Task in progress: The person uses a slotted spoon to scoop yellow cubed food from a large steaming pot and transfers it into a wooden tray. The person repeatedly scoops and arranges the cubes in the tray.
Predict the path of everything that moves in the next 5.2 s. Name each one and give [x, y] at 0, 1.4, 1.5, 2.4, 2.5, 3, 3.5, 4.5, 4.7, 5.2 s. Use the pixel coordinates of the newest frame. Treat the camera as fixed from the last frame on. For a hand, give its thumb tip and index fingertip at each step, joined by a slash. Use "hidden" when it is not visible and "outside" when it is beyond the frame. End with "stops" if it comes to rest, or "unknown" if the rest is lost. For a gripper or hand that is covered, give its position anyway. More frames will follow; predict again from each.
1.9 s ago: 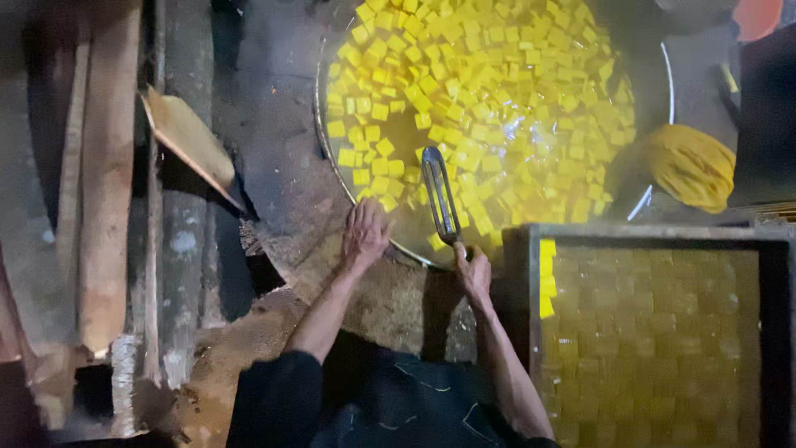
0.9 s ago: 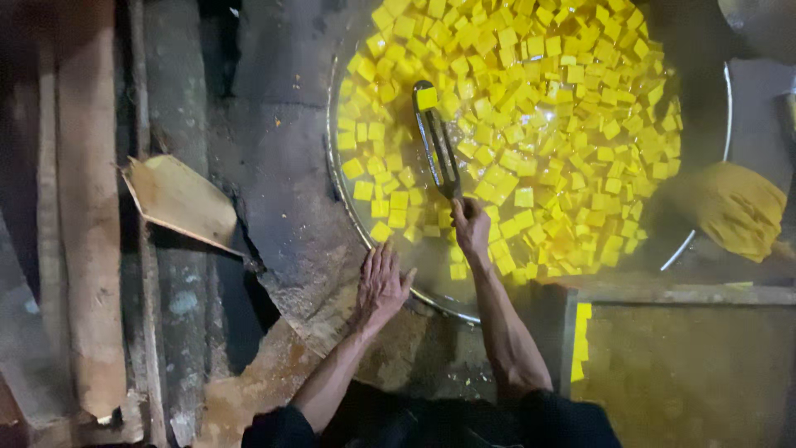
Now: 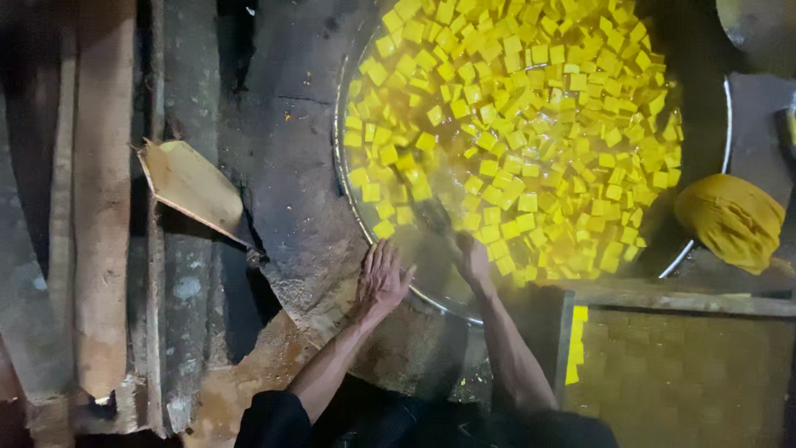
long slotted metal spoon: [430, 209] [481, 129] [496, 135] [565, 444] [576, 440] outside outside outside outside [467, 283]
row of yellow tofu cubes: hidden [490, 121] [506, 129] [566, 426] [546, 414] [542, 427] [534, 413] [545, 423] stops
left hand: [414, 267]/[399, 242] [404, 261]/[391, 238] [399, 254]/[388, 232] [528, 348]/[527, 318] [526, 346]/[525, 318] [544, 395]/[548, 369] [543, 372]/[552, 364] [441, 297]/[447, 288] [427, 280]/[430, 273] [417, 275]/[408, 255]
right hand: [450, 240]/[455, 227] [482, 193]/[481, 193] [491, 199]/[491, 198] outside outside outside outside outside outside [483, 335]/[488, 335]

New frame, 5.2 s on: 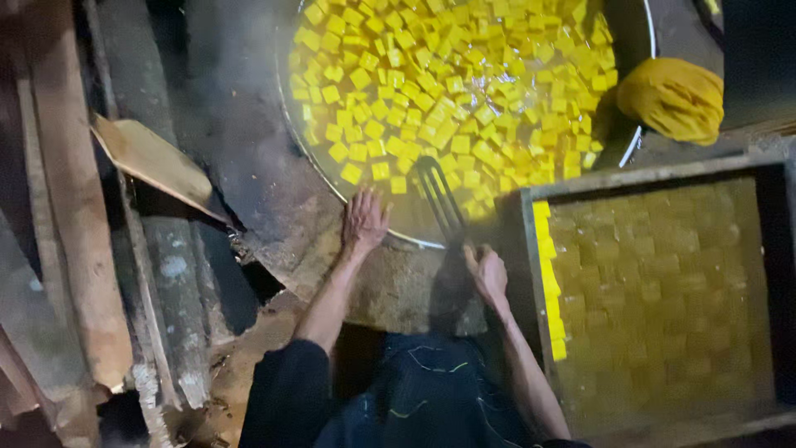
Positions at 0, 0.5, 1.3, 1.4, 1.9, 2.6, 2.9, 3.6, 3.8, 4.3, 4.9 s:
long slotted metal spoon: [442, 204] [418, 141] [535, 116] [526, 134] [442, 204] [479, 144] [622, 367] outside [619, 440] [649, 336] [425, 189]
row of yellow tofu cubes: hidden [423, 125] [539, 91] [526, 128] [436, 191] [468, 129] [613, 349] [587, 421] [583, 412] [538, 367] [538, 367]
left hand: [390, 205]/[378, 190] [385, 200]/[375, 186] [391, 204]/[384, 199] [389, 207]/[380, 198] [391, 213]/[380, 198] [389, 203]/[383, 194] [507, 273]/[510, 260] [569, 361]/[584, 356] [583, 384]/[597, 382] [535, 342]/[533, 341] [391, 219]/[377, 193]
right hand: [466, 247]/[474, 250] [415, 185]/[412, 196] [512, 199]/[524, 197] [507, 209]/[520, 206] [455, 228]/[461, 235] [498, 229]/[501, 222] outside outside outside [599, 411]/[600, 406] [442, 224]/[456, 227]

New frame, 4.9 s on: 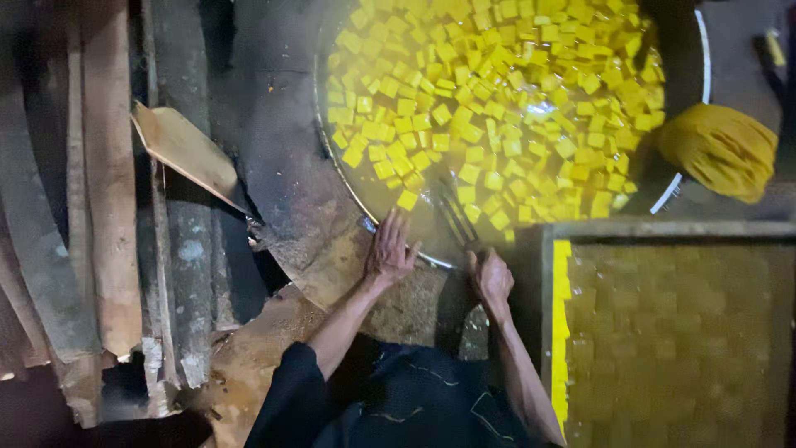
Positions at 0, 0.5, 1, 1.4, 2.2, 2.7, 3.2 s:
long slotted metal spoon: [455, 215] [419, 138] [469, 91] [614, 306] [616, 329] [552, 230] [440, 213]
row of yellow tofu cubes: hidden [423, 123] [468, 64] [613, 273] [579, 284] stops
left hand: [419, 244]/[408, 216] [422, 242]/[409, 216] [413, 242]/[405, 214] [506, 300]/[501, 272] [535, 329]/[536, 296] [442, 249]/[433, 226] [397, 237]/[391, 221]
right hand: [469, 253]/[482, 256] [425, 185]/[424, 196] [472, 174]/[469, 177] [605, 392]/[609, 391] [585, 395]/[597, 394] [543, 333]/[552, 322] [448, 235]/[461, 233]

